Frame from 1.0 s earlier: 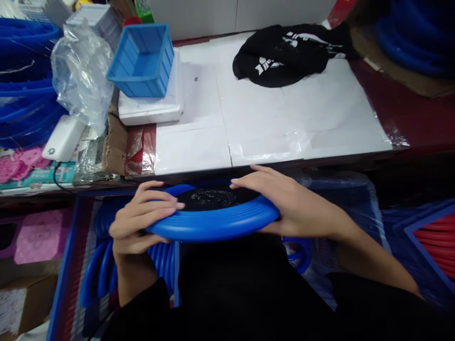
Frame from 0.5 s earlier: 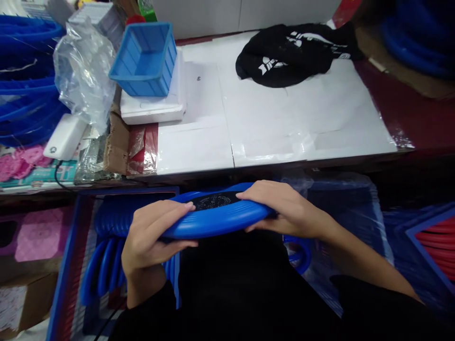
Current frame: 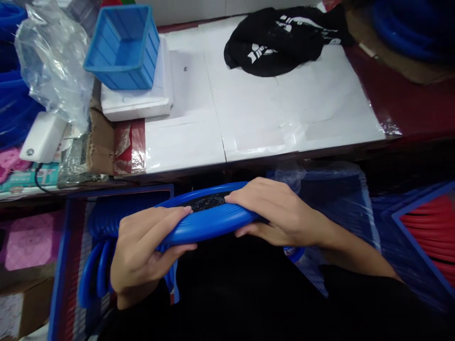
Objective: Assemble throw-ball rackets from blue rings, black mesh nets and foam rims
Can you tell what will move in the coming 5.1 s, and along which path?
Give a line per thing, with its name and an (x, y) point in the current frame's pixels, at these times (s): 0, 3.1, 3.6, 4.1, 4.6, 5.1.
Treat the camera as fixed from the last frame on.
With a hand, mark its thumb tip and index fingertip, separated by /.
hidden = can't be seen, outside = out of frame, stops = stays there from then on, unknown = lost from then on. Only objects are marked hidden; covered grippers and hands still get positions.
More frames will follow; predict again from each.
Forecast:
blue throw-ball racket with black mesh net: (208, 211) (145, 220) (81, 209) (83, 311) outside (69, 260)
left hand: (198, 242)/(192, 213) (38, 268)/(85, 232) (70, 304)/(90, 259) outside outside/(64, 328) (169, 303)/(172, 296)
right hand: (234, 236)/(224, 206) (192, 229)/(196, 192) (157, 242)/(164, 207) (151, 239)/(164, 251) outside (48, 287)/(81, 235)

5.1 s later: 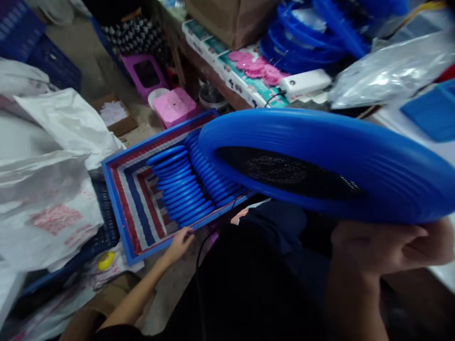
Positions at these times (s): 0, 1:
blue throw-ball racket with black mesh net: (316, 168) (246, 150)
left hand: (195, 230)/(196, 229) (171, 190)/(167, 187)
right hand: (353, 181)/(325, 161) (272, 162)/(277, 151)

